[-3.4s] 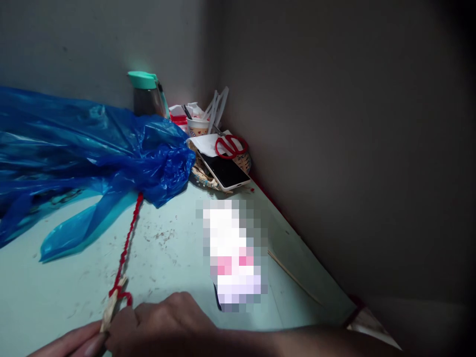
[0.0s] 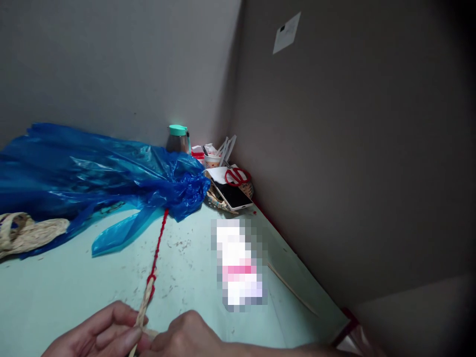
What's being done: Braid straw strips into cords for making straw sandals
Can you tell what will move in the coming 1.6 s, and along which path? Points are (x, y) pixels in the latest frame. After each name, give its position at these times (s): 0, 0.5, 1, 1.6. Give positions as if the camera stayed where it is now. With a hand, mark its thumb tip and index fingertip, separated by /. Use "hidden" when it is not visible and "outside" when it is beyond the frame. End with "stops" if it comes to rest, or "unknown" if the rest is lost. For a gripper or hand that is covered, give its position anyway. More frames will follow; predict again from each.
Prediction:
right hand: outside (138, 328)/(138, 349) (140, 323)/(127, 354) (141, 322)/outside

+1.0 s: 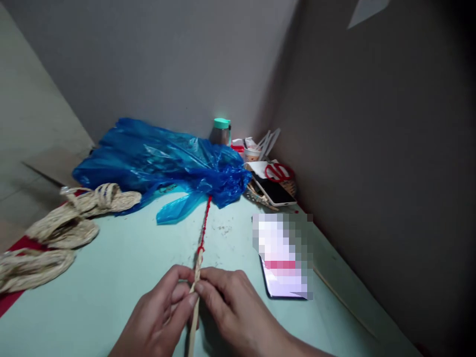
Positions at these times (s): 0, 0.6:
left hand: (205, 290)/(196, 286) (201, 325)/(209, 349)
right hand: (200, 284)/(190, 303) (202, 283)/(211, 324)

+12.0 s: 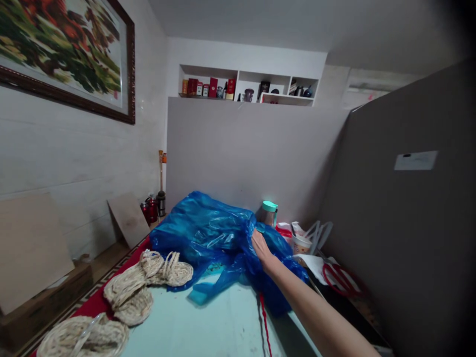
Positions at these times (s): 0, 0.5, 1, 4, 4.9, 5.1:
wide straw husk: hidden (276, 238) (297, 345) outside outside outside
right hand: (238, 238)/(239, 230) (283, 243)/(284, 244) (352, 344)/(345, 340) outside outside outside

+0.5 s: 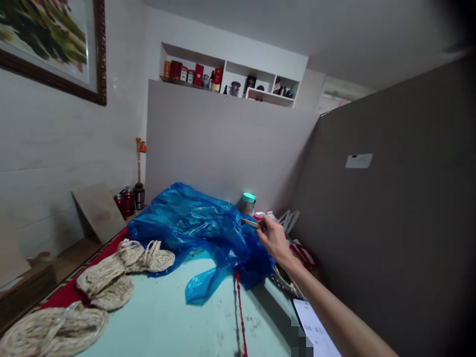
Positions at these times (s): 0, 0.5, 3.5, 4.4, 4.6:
wide straw husk: (253, 224) (263, 303) outside outside outside
right hand: (258, 229)/(259, 229) (301, 296)/(298, 295) outside outside outside

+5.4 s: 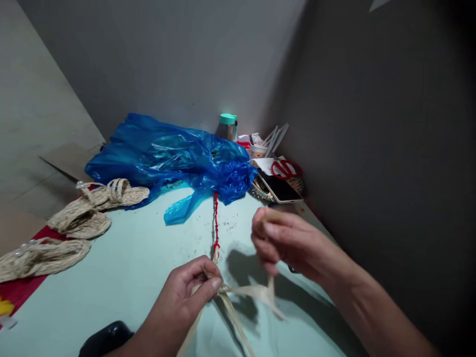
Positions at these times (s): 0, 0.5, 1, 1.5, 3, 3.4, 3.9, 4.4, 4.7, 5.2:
braided straw cord: (217, 273) (216, 275) (213, 271) (219, 276) (220, 273) (220, 277) (220, 280) (222, 281) (221, 282) (212, 285)
wide straw husk: (271, 258) (335, 201) (332, 260) stops
narrow straw strip: (237, 319) (242, 331) (221, 284) (239, 277) (239, 283) (258, 229) (270, 259) (270, 259) (264, 245) (225, 303)
left hand: (225, 277)/(220, 289) (224, 276)/(221, 285) (225, 282)/(224, 281) (224, 272)/(222, 272) (223, 277)/(228, 270) (231, 287)/(228, 277) (233, 295)/(224, 279) (231, 279)/(226, 290) (229, 282)/(226, 290) (221, 284)/(219, 285)
right hand: (263, 226)/(268, 239) (331, 211)/(331, 204) (224, 298)/(220, 288) (244, 278)/(238, 297) (239, 291)/(235, 298) (257, 228)/(252, 224) (227, 284)/(221, 290) (238, 280)/(238, 298) (267, 234)/(261, 233) (230, 299)/(239, 318)

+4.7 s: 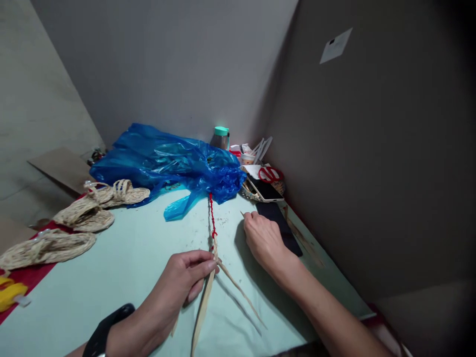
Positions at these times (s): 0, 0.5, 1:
narrow straw strip: (251, 234) (219, 269) (228, 275)
right hand: (254, 225)/(249, 226) (223, 267)/(230, 282) (227, 264)/(232, 281)

